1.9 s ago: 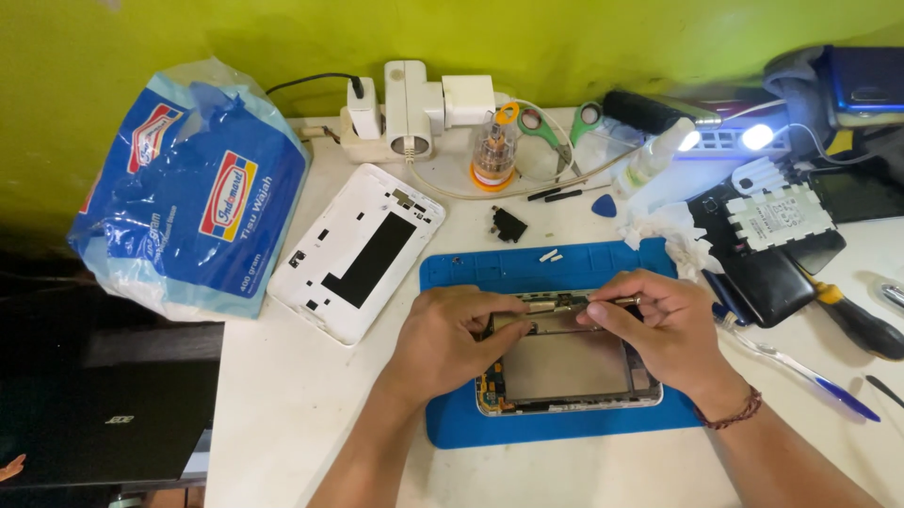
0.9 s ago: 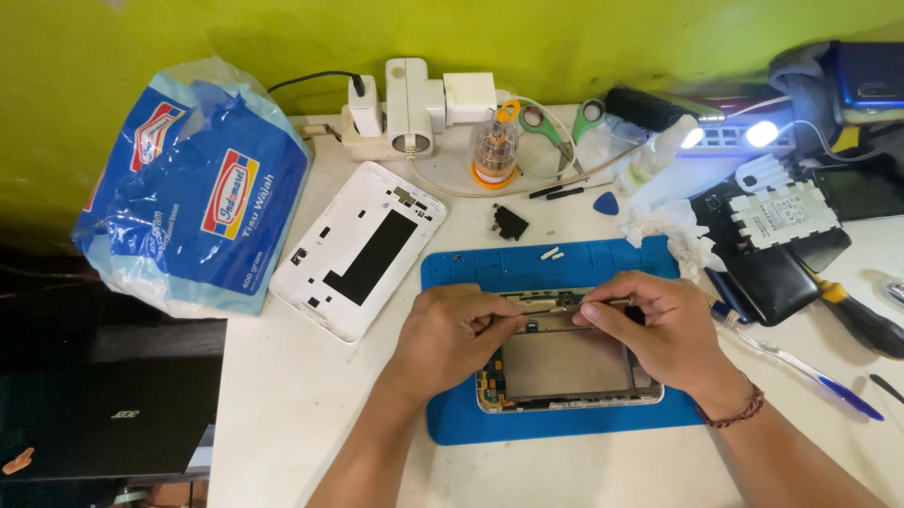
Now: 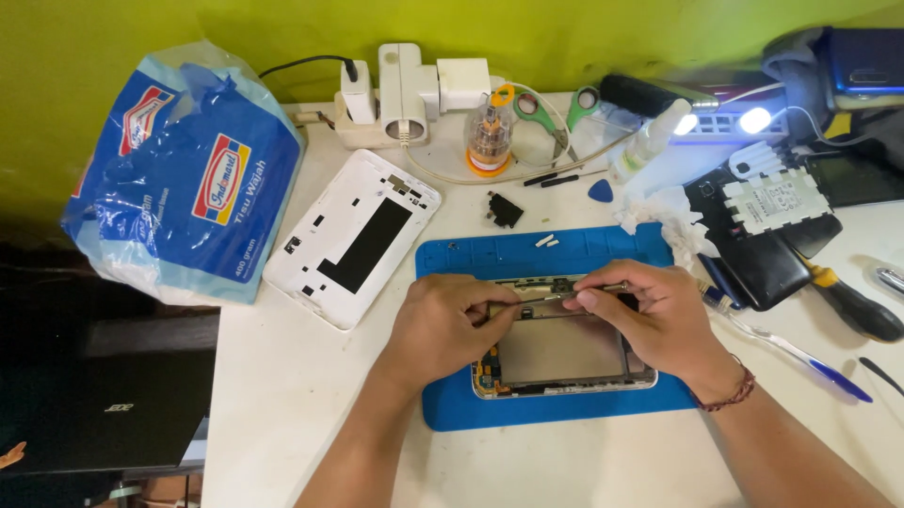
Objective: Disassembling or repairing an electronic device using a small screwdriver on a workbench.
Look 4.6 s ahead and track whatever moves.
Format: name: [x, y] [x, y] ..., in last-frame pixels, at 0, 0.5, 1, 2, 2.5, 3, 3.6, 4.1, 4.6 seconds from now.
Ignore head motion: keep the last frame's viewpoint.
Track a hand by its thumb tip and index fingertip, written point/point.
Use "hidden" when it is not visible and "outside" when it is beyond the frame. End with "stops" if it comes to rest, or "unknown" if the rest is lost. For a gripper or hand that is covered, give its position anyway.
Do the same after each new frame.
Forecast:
small metal screwdriver: [569, 294] [575, 294] [577, 292] [575, 292] [578, 293] [579, 294] [590, 302] stops
right hand: [582, 294]/[574, 290] [586, 292]/[574, 291] [590, 288]/[575, 287] [590, 286]/[575, 286] [593, 282]/[575, 285] [590, 285]/[576, 290] [605, 286]/[589, 299] [597, 294]/[583, 302] [597, 294]/[582, 302]

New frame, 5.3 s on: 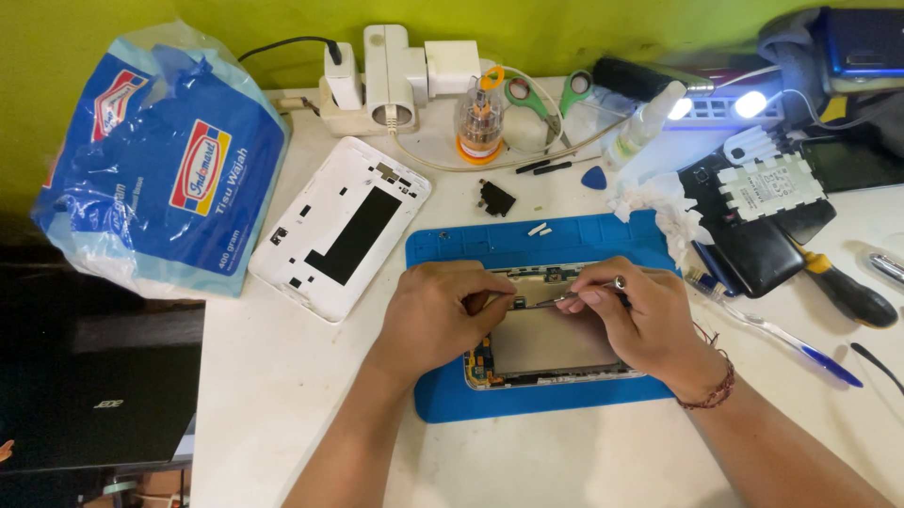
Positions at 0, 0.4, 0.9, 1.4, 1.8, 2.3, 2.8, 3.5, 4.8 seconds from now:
small metal screwdriver: [575, 294] [575, 295] [570, 303] [563, 309] [562, 310] [563, 308] [565, 303] [554, 288] [548, 288]
right hand: [586, 286]/[573, 292] [587, 288]/[574, 291] [585, 303]/[568, 299] [584, 312]/[565, 303] [583, 314]/[563, 305] [584, 309]/[565, 303] [572, 296]/[562, 297] [554, 285]/[569, 250] [551, 292]/[561, 253]

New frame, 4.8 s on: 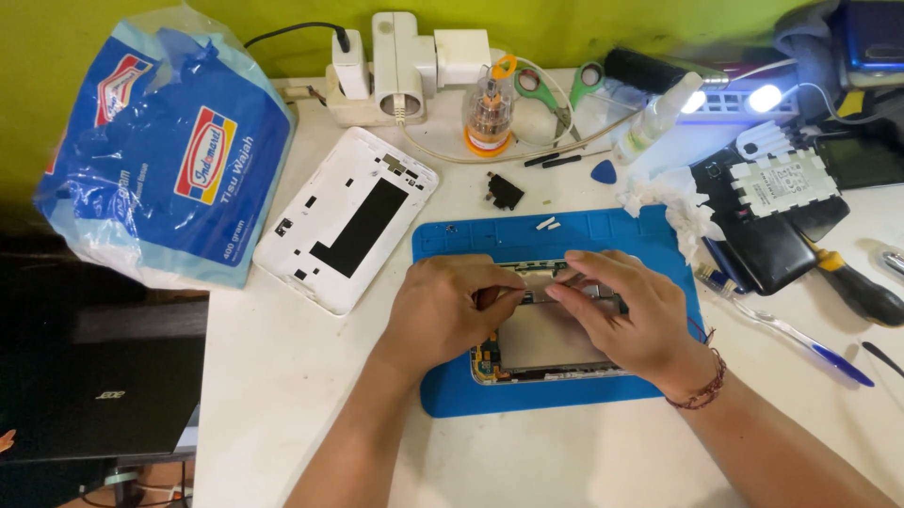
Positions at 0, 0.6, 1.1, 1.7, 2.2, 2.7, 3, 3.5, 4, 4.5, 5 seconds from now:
small metal screwdriver: [557, 282] [555, 281] [550, 281] [566, 283] [567, 285] [578, 284] [535, 260] [531, 268] [521, 276] stops
left hand: [514, 290]/[524, 284] [514, 291]/[524, 285] [512, 291]/[525, 282] [511, 290]/[524, 281] [498, 271]/[513, 246] [494, 280]/[505, 248] [493, 280]/[503, 246] [494, 282]/[505, 246] [495, 281]/[506, 248] [495, 280]/[506, 246] [487, 261]/[500, 238]
right hand: [559, 286]/[570, 246] [563, 284]/[566, 254] [559, 281]/[557, 254] [575, 281]/[584, 251] [567, 284]/[578, 257] [586, 274]/[600, 229] [540, 252]/[548, 207] [530, 261]/[530, 220] [521, 271]/[517, 244] [523, 273]/[514, 247] [524, 269]/[522, 251]

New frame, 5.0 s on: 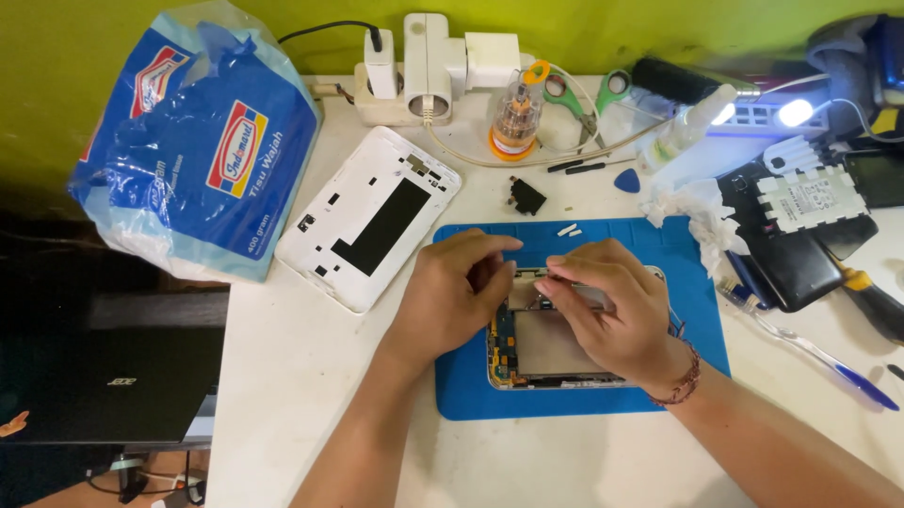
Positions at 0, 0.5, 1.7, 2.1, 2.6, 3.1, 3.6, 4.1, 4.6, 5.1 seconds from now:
small metal screwdriver: [545, 286] [538, 289] [547, 287] [547, 282] [538, 289] [533, 301] [546, 287] [544, 291] [543, 293] [663, 252]
left hand: [509, 266]/[523, 243] [505, 261]/[522, 243] [504, 262]/[523, 247] [503, 260]/[521, 246] [504, 261]/[523, 243] [505, 260]/[523, 245] [505, 261]/[522, 246] [506, 261]/[522, 250] [507, 262]/[523, 251] [492, 253]/[511, 247]
right hand: [547, 276]/[547, 257] [543, 281]/[543, 263] [550, 282]/[552, 271] [545, 273]/[552, 256] [540, 288]/[538, 273] [536, 300]/[531, 293] [545, 284]/[549, 264] [544, 290]/[551, 271] [537, 293]/[546, 278] [653, 182]/[644, 178]

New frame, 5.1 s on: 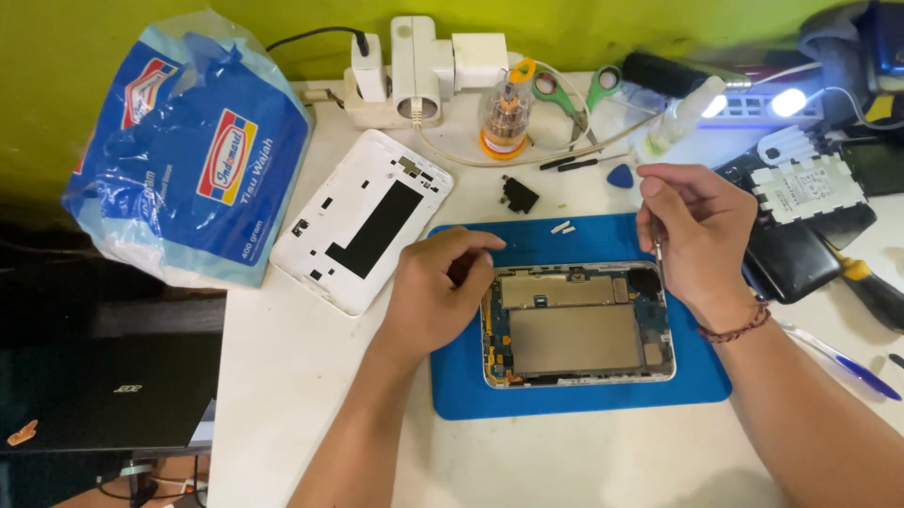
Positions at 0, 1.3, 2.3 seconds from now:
small metal screwdriver: [657, 248] [649, 253] [622, 249]
left hand: [484, 254]/[503, 248] [461, 240]/[491, 235] [401, 230]/[402, 224]
right hand: [644, 179]/[636, 175] [638, 181]/[632, 170] [610, 189]/[602, 178]

